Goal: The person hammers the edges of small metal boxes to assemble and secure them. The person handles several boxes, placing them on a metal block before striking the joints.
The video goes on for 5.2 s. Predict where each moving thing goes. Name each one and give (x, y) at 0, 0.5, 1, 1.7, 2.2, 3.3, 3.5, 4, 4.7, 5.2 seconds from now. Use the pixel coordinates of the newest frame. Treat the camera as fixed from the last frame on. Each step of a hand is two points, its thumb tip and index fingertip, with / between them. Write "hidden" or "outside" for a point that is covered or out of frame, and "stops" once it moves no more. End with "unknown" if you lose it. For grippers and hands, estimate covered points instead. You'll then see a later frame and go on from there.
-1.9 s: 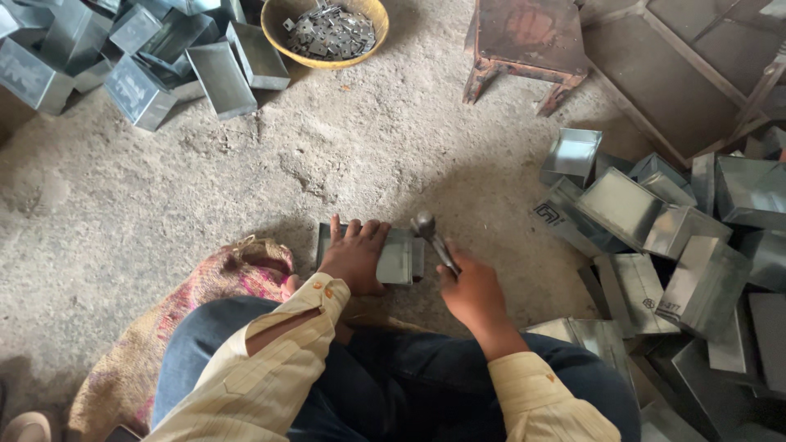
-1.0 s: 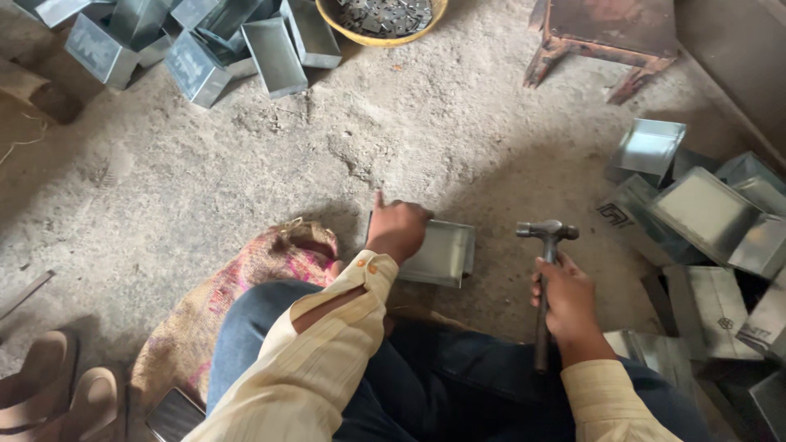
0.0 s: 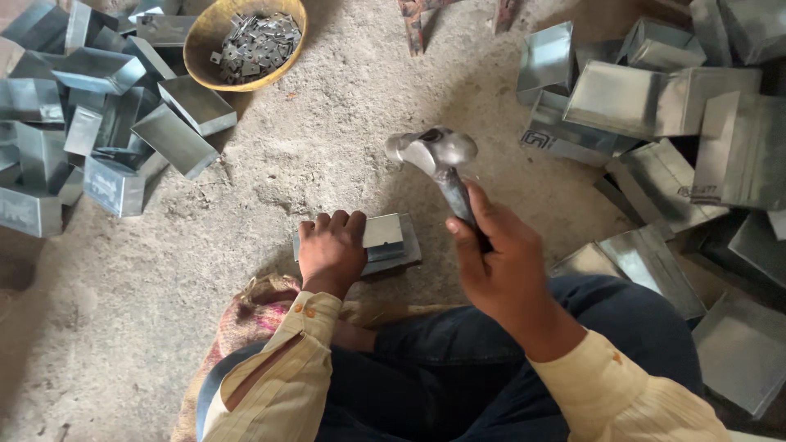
ball-peen hammer: (454, 193) (466, 211) (486, 218) (418, 220) (452, 197) (521, 141) (482, 198) (409, 241) (421, 229) (444, 227)
small open sheet-metal box: (359, 241) (364, 255) (356, 250) (352, 248) (354, 247) (342, 243) (343, 247) (339, 245) (343, 246) (357, 246)
left hand: (353, 236)/(357, 226) (347, 233)/(354, 214) (385, 233)/(350, 212) (385, 237)/(365, 209) (386, 273)/(374, 220) (345, 241)/(348, 226) (345, 241)/(351, 228) (347, 245)/(349, 228) (347, 245)/(352, 231) (388, 260)/(348, 211)
right hand: (451, 225)/(463, 185) (464, 227)/(479, 198) (472, 219)/(476, 221) (430, 236)/(433, 204) (453, 217)/(470, 183) (503, 194)/(502, 181) (458, 234)/(468, 228) (415, 252)/(419, 221) (425, 247)/(431, 221) (444, 245)/(452, 223)

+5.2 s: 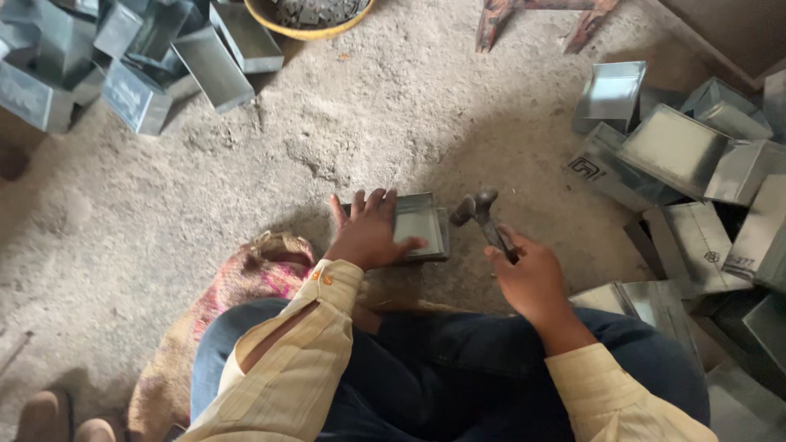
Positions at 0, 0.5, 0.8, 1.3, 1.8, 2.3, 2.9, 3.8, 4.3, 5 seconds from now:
ball-peen hammer: (489, 230) (475, 219) (508, 210) (579, 179) (488, 227) (464, 263) (457, 263) (504, 249) (535, 214) (613, 232)
small open sheet-metal box: (393, 227) (395, 234) (388, 219) (399, 181) (402, 183) (364, 170) (360, 192) (381, 216) (384, 221) (414, 204)
left hand: (422, 249)/(391, 189) (401, 273)/(401, 198) (400, 258)/(388, 184) (415, 231)/(369, 157) (412, 229)/(366, 155) (357, 154)/(300, 168) (324, 163)/(341, 179) (343, 231)/(320, 206) (412, 266)/(393, 181) (427, 254)/(383, 163)
right hand: (487, 247)/(496, 227) (478, 235)/(487, 208) (504, 232)/(526, 201) (573, 219)/(587, 196) (484, 249)/(495, 225) (461, 274)/(477, 237) (457, 276)/(484, 237) (496, 266)/(529, 229) (532, 258)/(580, 211) (593, 259)/(593, 214)

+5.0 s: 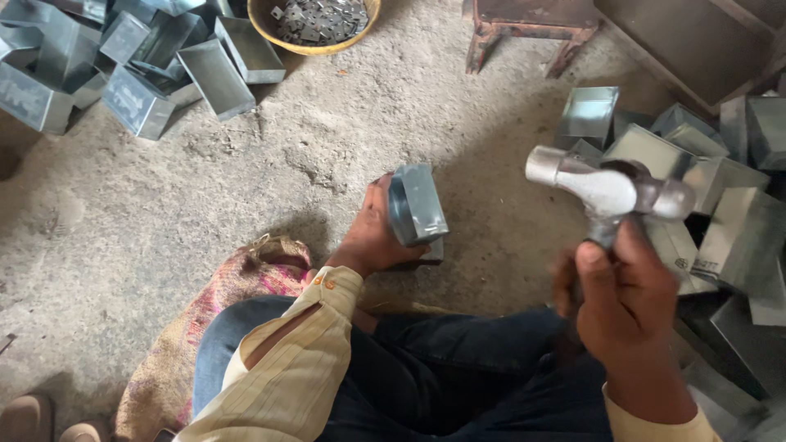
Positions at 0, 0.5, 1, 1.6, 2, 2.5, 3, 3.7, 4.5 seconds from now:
ball-peen hammer: (604, 227) (489, 240) (486, 234) (474, 232) (485, 235) (510, 270) (501, 275) (489, 224) (473, 263)
small open sheet-metal box: (416, 205) (414, 198) (412, 195) (417, 194) (418, 187) (395, 199) (393, 219) (385, 235) (373, 217)
left hand: (428, 252)/(388, 165) (426, 246)/(385, 166) (426, 245)/(384, 164) (430, 243)/(385, 161) (428, 240)/(381, 161) (422, 239)/(388, 156) (403, 254)/(403, 180) (392, 263)/(405, 201) (394, 232)/(391, 177)
right hand: (588, 249)/(587, 212) (496, 262)/(505, 226) (482, 260)/(494, 234) (474, 251)/(485, 219) (471, 254)/(485, 223) (507, 257)/(500, 255) (496, 260)/(489, 271) (477, 233)/(485, 219) (461, 269)/(469, 245)

